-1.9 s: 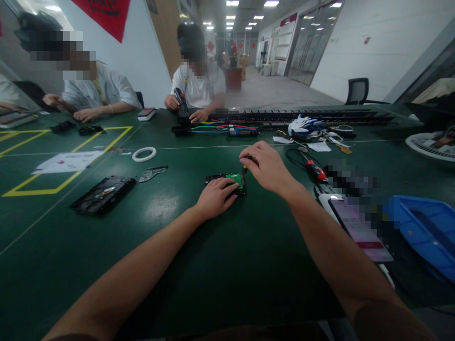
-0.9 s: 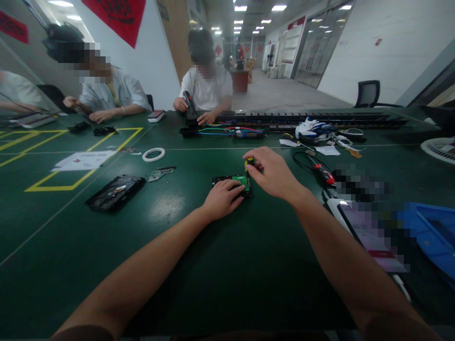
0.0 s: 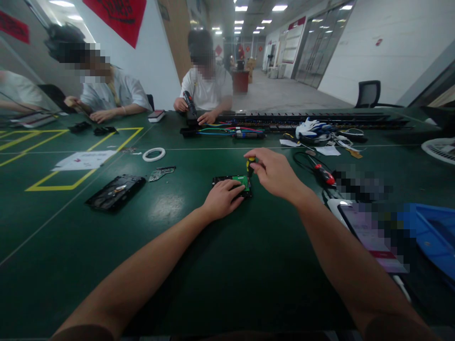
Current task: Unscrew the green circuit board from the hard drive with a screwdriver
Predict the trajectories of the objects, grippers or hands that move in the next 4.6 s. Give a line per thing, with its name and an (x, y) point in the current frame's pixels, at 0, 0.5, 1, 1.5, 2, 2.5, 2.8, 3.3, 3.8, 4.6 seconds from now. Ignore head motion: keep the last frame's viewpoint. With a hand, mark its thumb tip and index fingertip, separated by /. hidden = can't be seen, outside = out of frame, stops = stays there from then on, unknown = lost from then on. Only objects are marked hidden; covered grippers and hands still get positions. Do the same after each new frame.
right hand: (254, 164)/(245, 160) (253, 165)/(245, 160) (252, 164)/(245, 160) (252, 164)/(246, 160) (250, 162)/(247, 161) (251, 162)/(246, 160) (253, 162)/(251, 162) (256, 162)/(254, 163) (251, 162)/(246, 160) (250, 163)/(249, 165)

